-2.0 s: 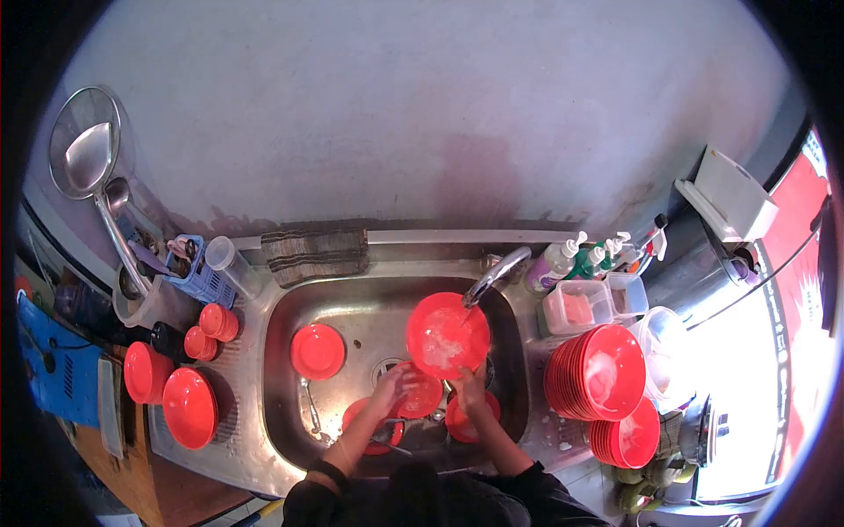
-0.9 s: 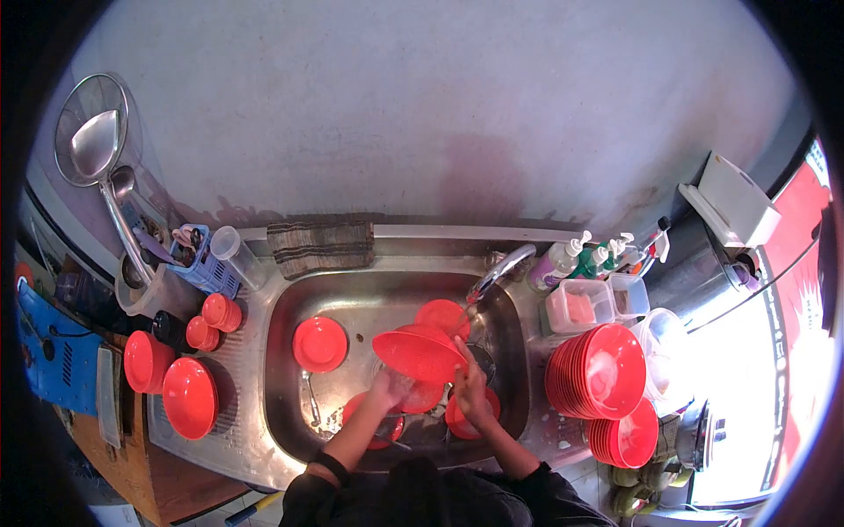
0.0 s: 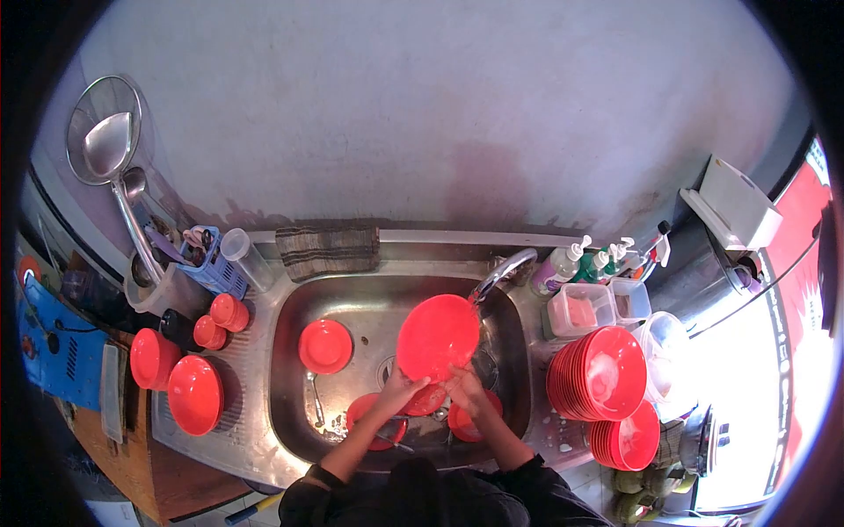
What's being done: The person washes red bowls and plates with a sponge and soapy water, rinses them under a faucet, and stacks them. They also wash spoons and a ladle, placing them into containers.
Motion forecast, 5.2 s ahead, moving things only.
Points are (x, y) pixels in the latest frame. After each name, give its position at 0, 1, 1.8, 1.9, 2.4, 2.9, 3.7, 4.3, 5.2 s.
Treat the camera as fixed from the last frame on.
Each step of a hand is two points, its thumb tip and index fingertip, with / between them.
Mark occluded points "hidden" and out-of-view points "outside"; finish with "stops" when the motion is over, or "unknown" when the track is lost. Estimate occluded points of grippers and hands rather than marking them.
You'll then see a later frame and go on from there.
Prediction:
red bowl: (438, 339) (431, 354) (470, 337) (477, 335) (451, 355) (343, 375) (188, 400) (192, 393) (192, 393)
red bowl: (616, 373) (616, 373) (616, 373) (616, 373) (616, 373) (616, 373) (613, 373) (614, 374) (455, 330)
left hand: (421, 372)/(416, 356) (388, 359)/(416, 361) (416, 350)/(417, 342) (418, 356)/(423, 349) (406, 347)/(417, 345) (351, 407)/(349, 397) (209, 425)/(206, 417) (231, 409)/(206, 400) (401, 374)/(384, 341)
right hand: (451, 365)/(454, 345) (469, 367)/(471, 344) (508, 341)/(497, 328) (512, 338)/(504, 326) (498, 354)/(486, 344) (556, 387)/(560, 363) (587, 405)/(596, 393) (600, 402)/(604, 393) (466, 358)/(464, 346)

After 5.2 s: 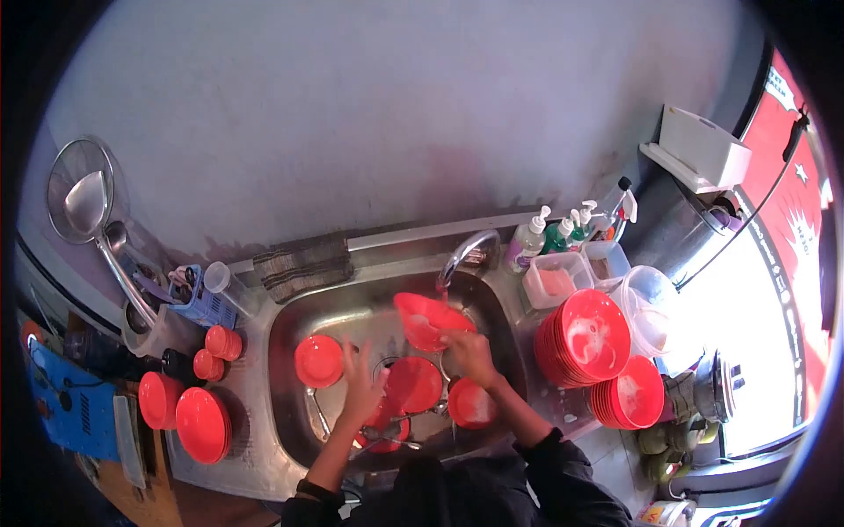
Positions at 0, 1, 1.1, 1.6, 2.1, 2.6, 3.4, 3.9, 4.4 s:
left hand: (387, 371)/(366, 342) (405, 342)/(412, 336) (402, 342)/(409, 334) (415, 336)/(418, 331) (425, 355)/(431, 347) (395, 368)/(379, 343) (406, 371)/(392, 360) (418, 373)/(416, 353) (392, 335)/(402, 328)
right hand: (447, 345)/(443, 334) (483, 314)/(467, 305) (475, 317)/(458, 311) (491, 316)/(484, 311) (477, 318)/(458, 320) (459, 335)/(460, 309) (459, 331)/(465, 306) (457, 332)/(462, 315) (457, 316)/(460, 304)

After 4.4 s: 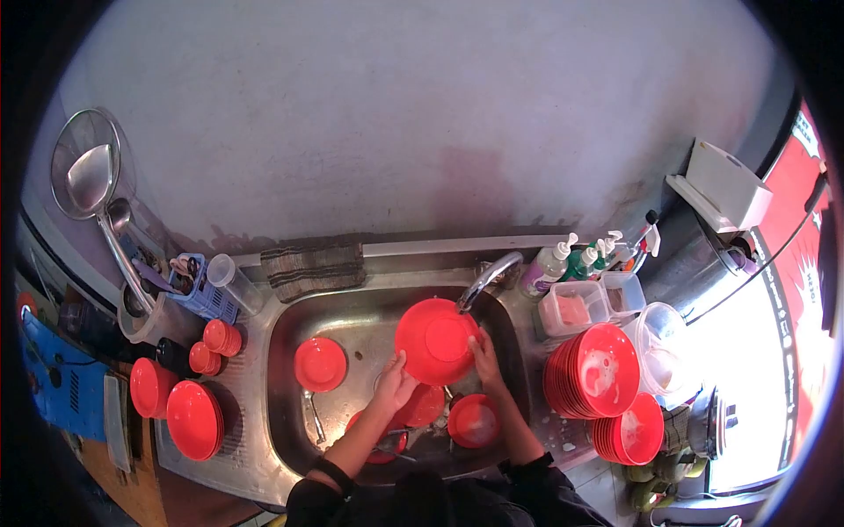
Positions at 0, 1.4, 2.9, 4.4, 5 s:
red bowl: (437, 341) (451, 340) (188, 418) stops
red bowl: (608, 369) (608, 369) (614, 361) (451, 327) (464, 333)
left hand: (401, 350)/(412, 343) (442, 380)/(449, 371) (223, 454)/(216, 440) (233, 428)/(216, 419) (236, 431)/(223, 421)
right hand: (470, 337)/(474, 324) (492, 363)/(492, 349) (601, 389)/(608, 379) (490, 332)/(478, 323) (505, 341)/(485, 328)

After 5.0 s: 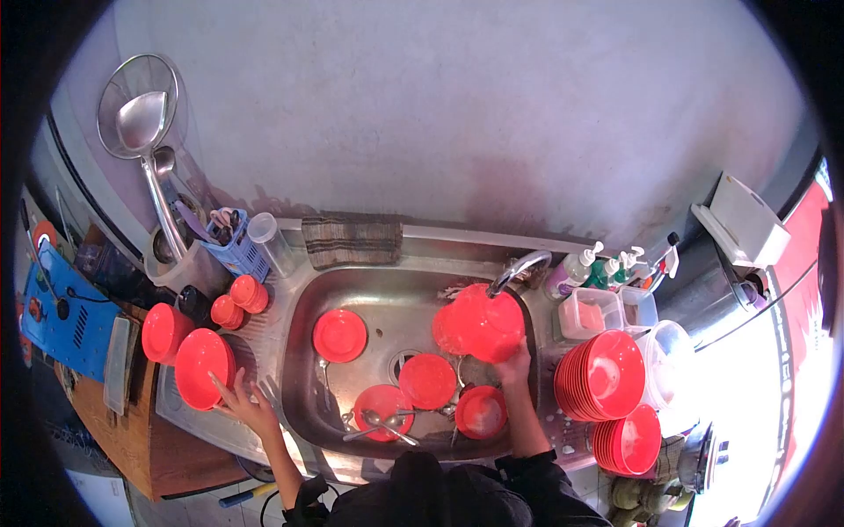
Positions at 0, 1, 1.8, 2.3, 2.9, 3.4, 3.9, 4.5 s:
red bowl: (487, 323) (475, 311) (470, 320) (480, 331) (482, 325) (475, 327) (472, 321) (466, 372)
left hand: (250, 384)/(238, 371) (445, 321)/(441, 312) (443, 337)/(429, 305) (447, 349)/(443, 337) (445, 337)/(447, 315) (445, 351)/(450, 345) (440, 345)/(428, 320) (446, 394)/(454, 379)
right hand: (525, 334)/(507, 320) (478, 353)/(475, 344) (471, 353)/(479, 332) (495, 350)/(501, 331) (484, 351)/(486, 335) (495, 346)/(510, 318) (486, 348)/(495, 332) (502, 369)/(507, 346)

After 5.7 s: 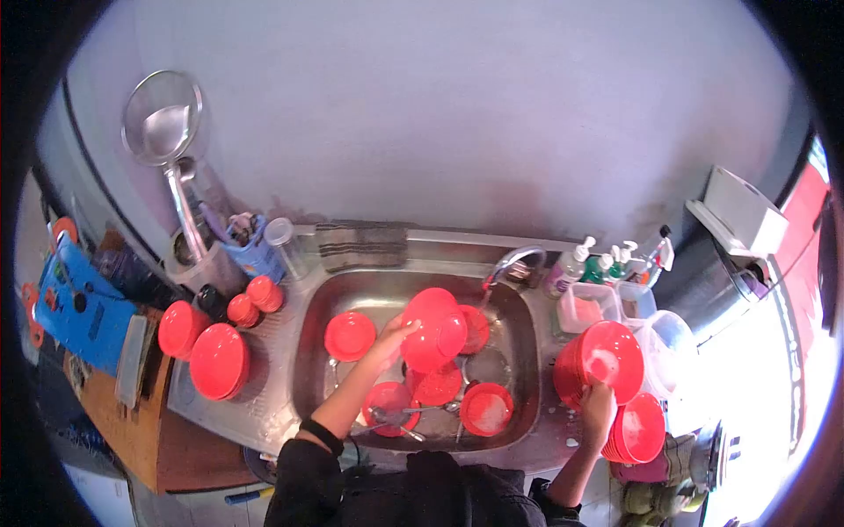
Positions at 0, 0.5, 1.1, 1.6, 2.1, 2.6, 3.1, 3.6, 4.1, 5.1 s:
red bowl: (433, 329) (490, 313) (464, 308) (400, 337) (238, 339) (214, 360) stops
red bowl: (611, 362) (612, 360) (612, 361) (612, 361) (612, 345) (503, 350) (484, 318) (490, 308) (464, 320) (474, 325)
left hand: (417, 321)/(422, 311) (474, 297)/(482, 296) (427, 298)/(445, 297) (413, 360)/(412, 349) (258, 379)/(257, 369) (237, 386)/(229, 373) (292, 362)/(283, 341) (377, 371)/(382, 358) (378, 373)/(383, 364) (391, 378)/(397, 368)
right hand: (586, 389)/(589, 382) (586, 387)/(589, 376) (585, 388)/(590, 378) (592, 390)/(594, 381) (610, 390)/(612, 380) (531, 398)/(525, 386) (506, 326)/(503, 318) (525, 327)/(518, 317) (508, 318)/(490, 311) (505, 319)/(492, 312)

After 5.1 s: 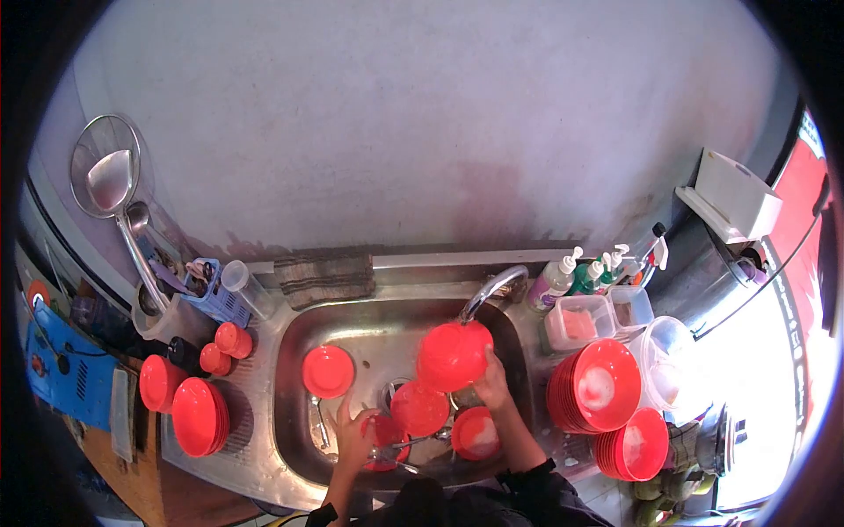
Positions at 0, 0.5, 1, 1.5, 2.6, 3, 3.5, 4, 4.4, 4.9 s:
red bowl: (455, 354) (441, 342) (449, 345) (459, 353) (440, 351) (442, 349) (436, 354) (425, 414) (429, 371) (457, 343)
left hand: (372, 423)/(376, 413) (421, 363)/(416, 351) (420, 368)/(415, 353) (383, 381)/(394, 380) (395, 384)/(410, 384) (394, 388)/(410, 387) (394, 391)/(408, 387) (387, 392)/(411, 393) (395, 376)/(411, 368) (455, 353)/(458, 341)
right hand: (488, 346)/(473, 339) (464, 385)/(449, 376) (472, 368)/(479, 348) (480, 369)/(486, 351) (467, 366)/(469, 348) (466, 370)/(469, 351) (463, 377)/(467, 356) (470, 419)/(447, 408) (497, 405)/(492, 387) (584, 419)/(585, 403)

